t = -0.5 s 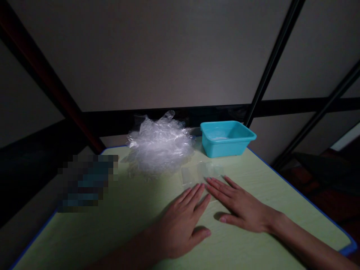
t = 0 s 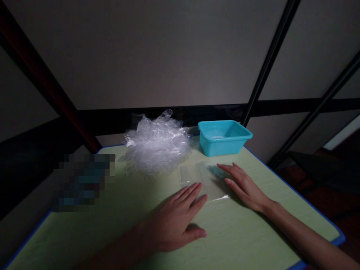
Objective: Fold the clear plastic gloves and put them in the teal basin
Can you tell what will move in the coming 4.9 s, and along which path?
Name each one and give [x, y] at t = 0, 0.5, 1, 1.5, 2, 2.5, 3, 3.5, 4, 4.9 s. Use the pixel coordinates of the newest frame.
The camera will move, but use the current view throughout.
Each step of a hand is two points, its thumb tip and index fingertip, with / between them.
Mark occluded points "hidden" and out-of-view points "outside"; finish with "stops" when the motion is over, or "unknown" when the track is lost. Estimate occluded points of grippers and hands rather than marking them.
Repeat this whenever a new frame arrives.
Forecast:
clear plastic glove: [204, 182] [204, 185] [203, 189] [203, 194] [201, 195] [206, 187] [205, 203] [205, 201] [205, 197] [204, 195]
left hand: [203, 236]/[209, 199] [192, 203]/[198, 193] [190, 198]/[195, 183] [204, 217]/[195, 185] [207, 217]/[193, 183] [207, 216]/[203, 187] [207, 220]/[197, 188] [210, 218]/[194, 187] unknown
right hand: [225, 181]/[217, 166] [231, 192]/[222, 195] [229, 212]/[217, 220] [224, 198]/[211, 196] [221, 198]/[210, 195] [175, 208]/[170, 181] [180, 194]/[179, 173] [189, 187]/[187, 167] [200, 175]/[196, 161] [217, 177]/[211, 168]

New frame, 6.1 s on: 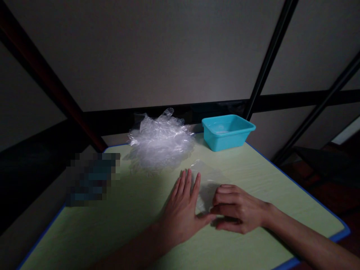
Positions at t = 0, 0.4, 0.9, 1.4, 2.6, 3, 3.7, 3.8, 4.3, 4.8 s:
clear plastic glove: [207, 186] [206, 186] [206, 186] [206, 186] [205, 182] [212, 185] [204, 182] [203, 184] [200, 191] [198, 193]
left hand: [213, 216]/[200, 176] [182, 187]/[191, 179] [184, 191]/[192, 184] [186, 191]/[193, 188] [188, 191]/[194, 190] [186, 179]/[187, 180] [189, 186]/[184, 171] [188, 189]/[182, 169] [180, 171]/[172, 158] [177, 173]/[174, 165]
right hand: [217, 229]/[215, 219] [212, 229]/[214, 224] [215, 220]/[220, 222] [211, 222]/[216, 225] [216, 203]/[213, 206] [226, 171]/[228, 179] [221, 166]/[224, 171] [221, 166]/[224, 171] [224, 187]/[232, 192] [208, 196]/[201, 167]

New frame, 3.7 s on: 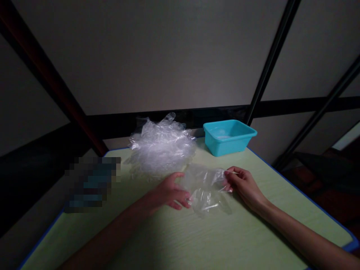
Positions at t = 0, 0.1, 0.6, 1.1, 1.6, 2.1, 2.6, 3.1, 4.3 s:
clear plastic glove: [206, 188] [205, 191] [202, 198] stops
left hand: [191, 192]/[186, 177] [190, 196]/[183, 175] [182, 176]/[173, 163] [178, 179]/[176, 171] [185, 181]/[183, 175] [186, 184]/[185, 179] [186, 184]/[185, 181] stops
right hand: [224, 172]/[227, 177] [223, 173]/[227, 178] [227, 194]/[236, 199] [211, 204]/[203, 173] [229, 216]/[231, 217] [235, 215]/[231, 220] [231, 213]/[231, 216] [229, 211]/[230, 215] [235, 210]/[239, 219]

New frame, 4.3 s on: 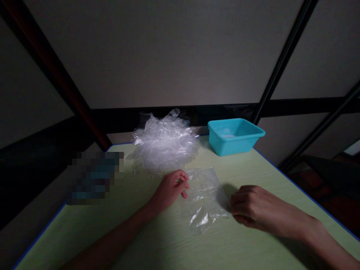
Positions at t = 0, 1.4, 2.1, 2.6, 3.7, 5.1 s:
clear plastic glove: [204, 199] [200, 192] [199, 178] [199, 178] [196, 179] [201, 185]
left hand: [187, 183]/[187, 182] [188, 183]/[188, 180] [179, 179]/[180, 174] [186, 182]/[181, 171] [185, 181]/[180, 177] [194, 189]/[197, 172]
right hand: [237, 212]/[242, 222] [227, 198]/[217, 196] [215, 173]/[216, 167] [215, 172]/[216, 169] [209, 179]/[207, 166] [213, 182]/[209, 170]

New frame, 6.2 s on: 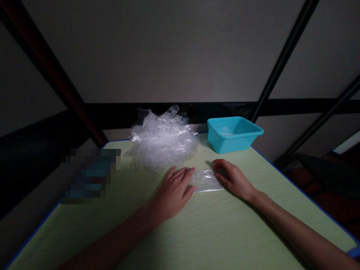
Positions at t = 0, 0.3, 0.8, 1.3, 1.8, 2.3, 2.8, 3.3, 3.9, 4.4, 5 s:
clear plastic glove: [201, 181] [202, 180] [202, 180] [203, 179] [202, 179] [202, 183] [198, 179] [198, 179] [201, 183] [202, 189] [202, 193]
left hand: [193, 187]/[197, 171] [194, 187]/[198, 171] [193, 186]/[198, 172] [193, 186]/[197, 172] [192, 187]/[197, 172] [187, 184]/[197, 172] [218, 233]/[223, 196] [218, 233]/[223, 199] [204, 213]/[209, 188] [193, 194]/[196, 175] [198, 207]/[199, 181]
right hand: [218, 174]/[213, 164] [218, 174]/[214, 163] [218, 171]/[213, 162] [218, 171]/[214, 162] [218, 170]/[213, 164] [218, 174]/[214, 168] [218, 175]/[216, 168] [216, 176]/[213, 167] [214, 180]/[212, 165] [215, 182]/[213, 181] [216, 196]/[215, 203]

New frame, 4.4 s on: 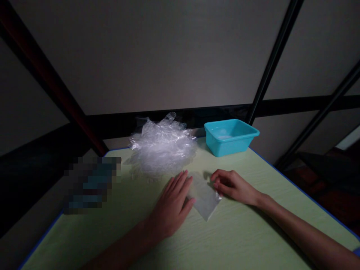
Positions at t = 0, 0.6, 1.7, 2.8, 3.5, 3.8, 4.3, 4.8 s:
clear plastic glove: [201, 194] [201, 198] [201, 199] [202, 194] [200, 185] [201, 186] [200, 187] [196, 188]
left hand: [192, 199]/[195, 180] [198, 213]/[199, 186] unknown
right hand: [214, 186]/[212, 186] [215, 201]/[214, 207] [216, 213]/[223, 216] [218, 211]/[215, 208] [208, 184]/[212, 187] [206, 180]/[210, 179] [210, 191]/[204, 178] unknown

